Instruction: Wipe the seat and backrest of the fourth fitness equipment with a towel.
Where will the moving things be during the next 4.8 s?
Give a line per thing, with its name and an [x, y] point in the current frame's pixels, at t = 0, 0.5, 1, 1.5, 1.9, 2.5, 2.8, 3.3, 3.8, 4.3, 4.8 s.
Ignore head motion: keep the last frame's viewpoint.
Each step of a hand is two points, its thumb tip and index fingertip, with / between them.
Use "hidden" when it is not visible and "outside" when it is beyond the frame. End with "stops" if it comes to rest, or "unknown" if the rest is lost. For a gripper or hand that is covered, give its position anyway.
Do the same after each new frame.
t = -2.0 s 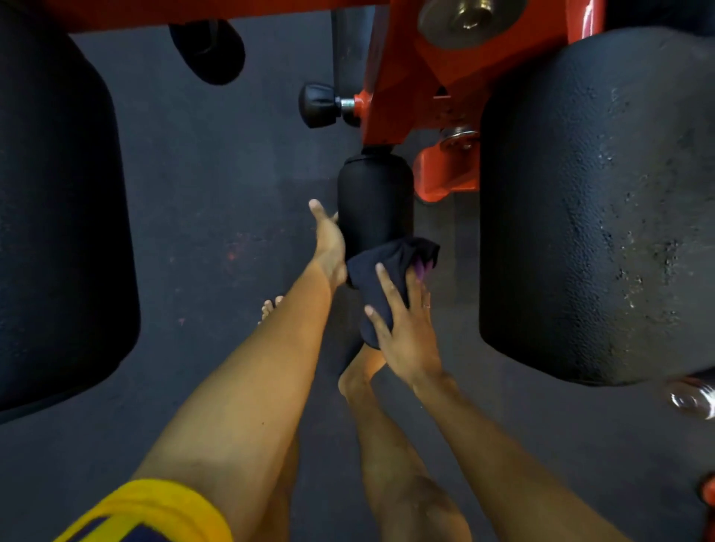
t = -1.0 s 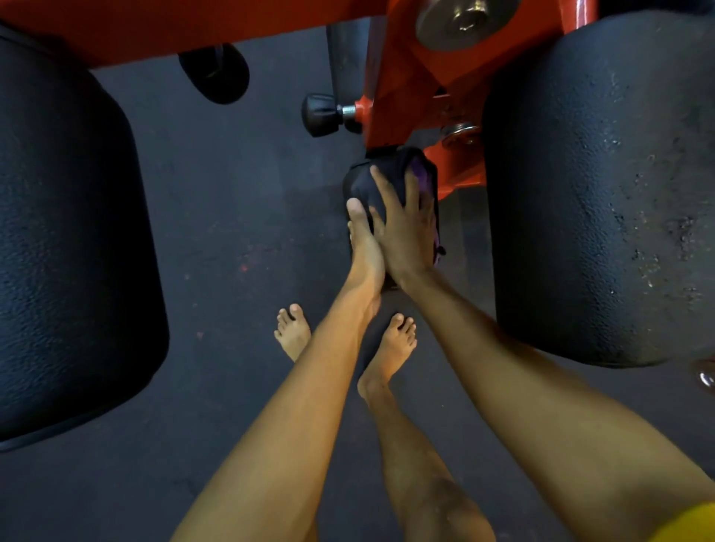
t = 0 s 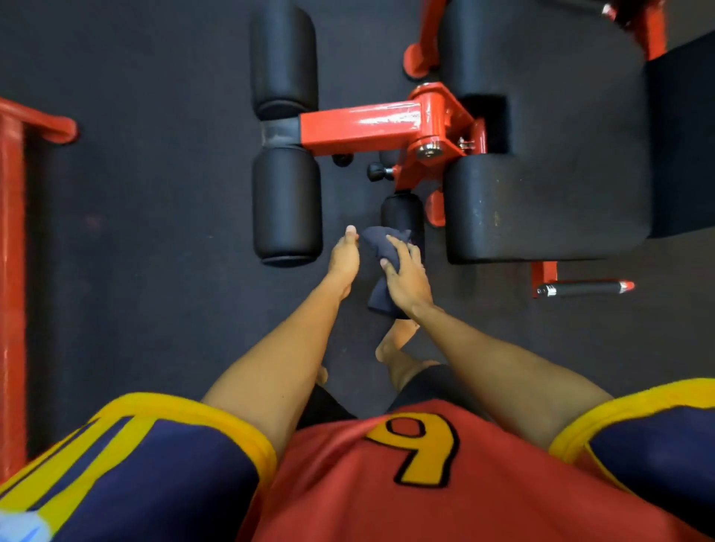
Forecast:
dark grey and purple towel: [387, 263] [270, 277] [150, 216] [127, 92] [140, 17] outside [245, 2] outside outside [230, 37] [246, 8]
left hand: [352, 229]/[361, 238] [274, 243]/[280, 239] [145, 188]/[153, 176] [101, 95]/[116, 100] [98, 17]/[130, 26] outside outside outside outside [294, 22]/[300, 59] [288, 54]/[303, 87]
right hand: [383, 261]/[387, 239] [273, 256]/[284, 225] [153, 190]/[210, 156] [158, 59]/[175, 63] [176, 4]/[201, 10] [248, 15]/[258, 41] [265, 39]/[262, 73] [234, 20]/[218, 44] outside/[201, 31] [240, 31]/[225, 69] outside/[246, 21]

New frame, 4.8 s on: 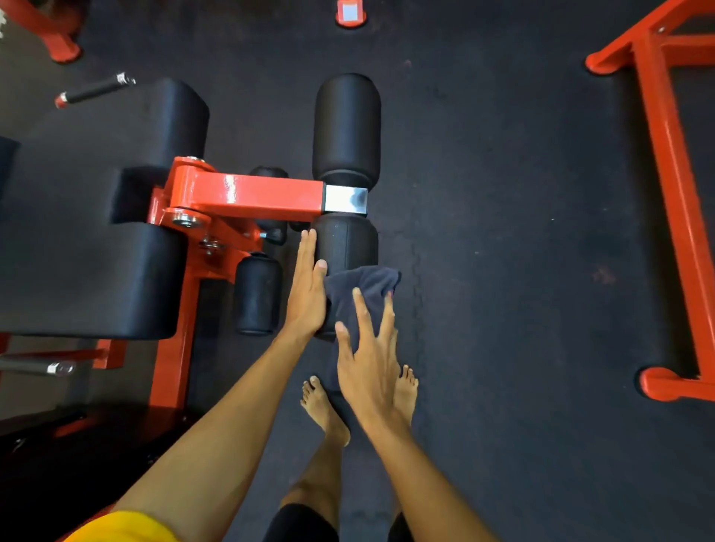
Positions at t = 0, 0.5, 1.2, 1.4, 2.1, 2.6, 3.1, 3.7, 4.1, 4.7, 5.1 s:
dark grey and purple towel: [360, 304] [372, 251] [360, 298] [362, 232] [366, 239] [356, 260] [356, 307] [354, 274] [368, 239] [353, 289] [362, 228]
left hand: [321, 261]/[311, 234] [321, 264]/[310, 235] [319, 259]/[301, 242] [321, 256]/[302, 241] [315, 258]/[303, 266] [317, 247]/[311, 252] [309, 243]/[326, 270] [306, 239]/[319, 258] [301, 239]/[317, 257] [303, 243]/[332, 268] [318, 253]/[305, 263]
right hand: [341, 322]/[360, 287] [372, 223]/[388, 220] [342, 308]/[364, 275] [348, 229]/[363, 202] [352, 235]/[368, 208] [343, 264]/[354, 233] [339, 326]/[356, 289] [338, 284]/[355, 251] [364, 221]/[383, 214] [331, 303]/[350, 267] [343, 235]/[360, 207]

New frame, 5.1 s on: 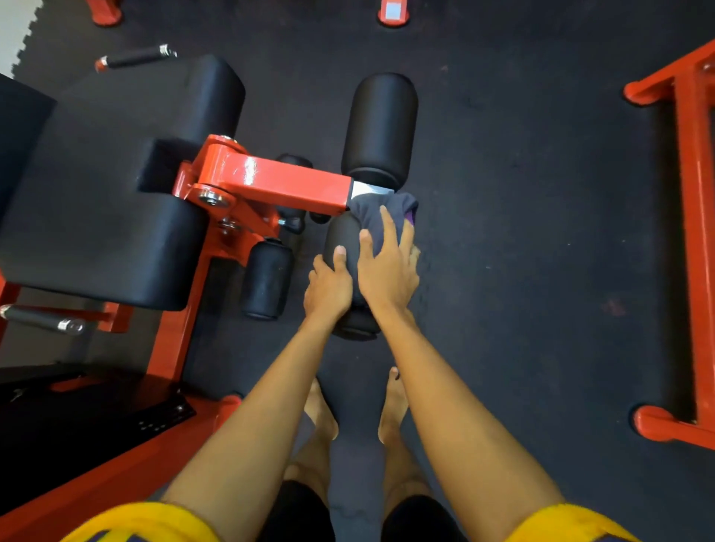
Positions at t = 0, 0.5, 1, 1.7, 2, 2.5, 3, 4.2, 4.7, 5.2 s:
dark grey and purple towel: [385, 229] [389, 242] [376, 275] [369, 265] [369, 230] [387, 237] [374, 279] [361, 303] [383, 283] [306, 346]
left hand: [338, 248]/[322, 256] [342, 245]/[323, 260] [327, 245]/[329, 272] [324, 243]/[339, 267] [324, 260]/[327, 262] [323, 266]/[330, 262] [333, 259]/[326, 249] [322, 250]/[344, 277] [328, 269]/[319, 263] [263, 302]/[271, 300]
right hand: [366, 233]/[385, 208] [375, 237]/[394, 217] [358, 273]/[378, 243] [344, 270]/[359, 238] [349, 241]/[361, 212] [372, 231]/[395, 216] [359, 270]/[380, 240] [342, 317]/[358, 281] [372, 268]/[393, 245] [289, 327]/[314, 286]

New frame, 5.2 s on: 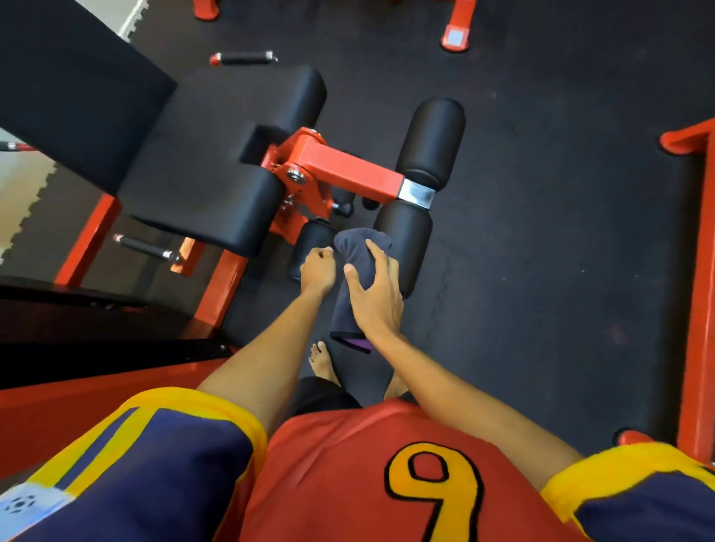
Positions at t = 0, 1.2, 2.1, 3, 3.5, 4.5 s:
dark grey and purple towel: [359, 282] [313, 262] [321, 246] [324, 242] [317, 258] [318, 255]
left hand: [326, 253]/[329, 254] [298, 237]/[300, 245] [302, 236]/[301, 241] [300, 237]/[298, 241] [302, 230]/[299, 234] [294, 227]/[299, 240]
right hand: [351, 265]/[370, 242] [308, 256]/[324, 249] [316, 237]/[329, 229] [315, 236]/[330, 230] [309, 252]/[325, 244] [306, 254]/[318, 243]

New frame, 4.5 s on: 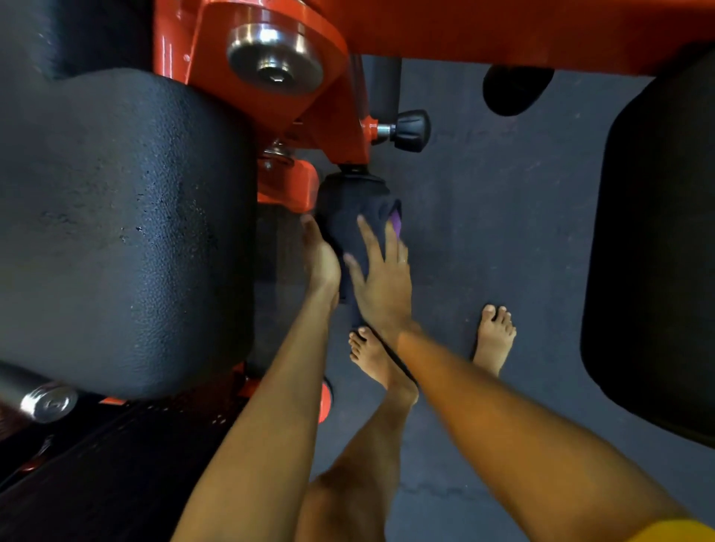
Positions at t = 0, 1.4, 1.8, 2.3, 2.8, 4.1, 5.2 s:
dark grey and purple towel: [371, 246] [370, 286] [368, 210] [368, 220] [367, 256] [368, 233] [392, 337]
left hand: [307, 208]/[320, 221] [309, 224]/[319, 231] [331, 226]/[337, 232] [335, 234]/[330, 236] [311, 224]/[324, 235] [319, 228]/[324, 242] [166, 338]/[264, 318]
right hand: [347, 254]/[363, 221] [354, 293]/[374, 257] [348, 215]/[368, 184] [345, 221]/[361, 189] [349, 257]/[358, 226] [349, 245]/[356, 211] [363, 342]/[366, 274]

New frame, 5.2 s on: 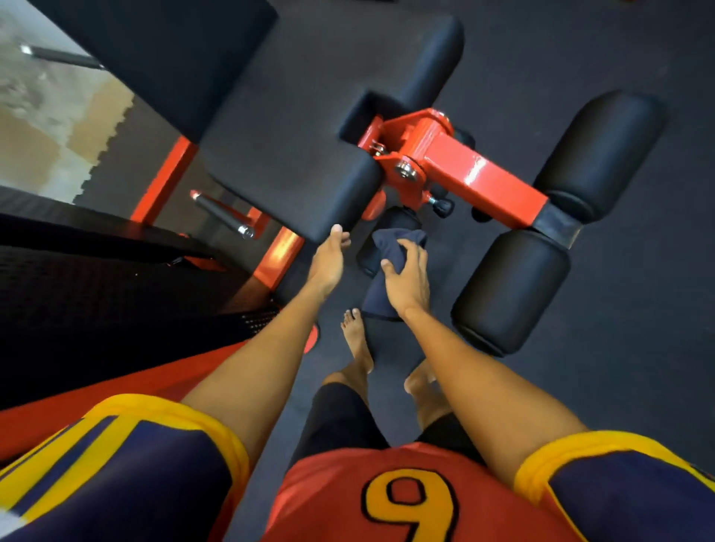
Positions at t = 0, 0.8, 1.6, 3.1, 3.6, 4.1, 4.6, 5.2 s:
dark grey and purple towel: [393, 266] [338, 189] [348, 171] [358, 218] [352, 227] [343, 212] [339, 185] [312, 195]
left hand: [337, 224]/[355, 238] [305, 172]/[314, 145] [304, 169]/[310, 149] [312, 172]/[321, 139] [311, 171]/[321, 140] [314, 166]/[321, 139] [285, 160]/[291, 136] [269, 153]/[276, 135]
right hand: [384, 261]/[396, 242] [321, 192]/[344, 170] [331, 159]/[346, 134] [373, 190]/[387, 203] [366, 205]/[378, 220] [347, 183]/[377, 179] [311, 170]/[326, 153] [280, 200]/[289, 165]

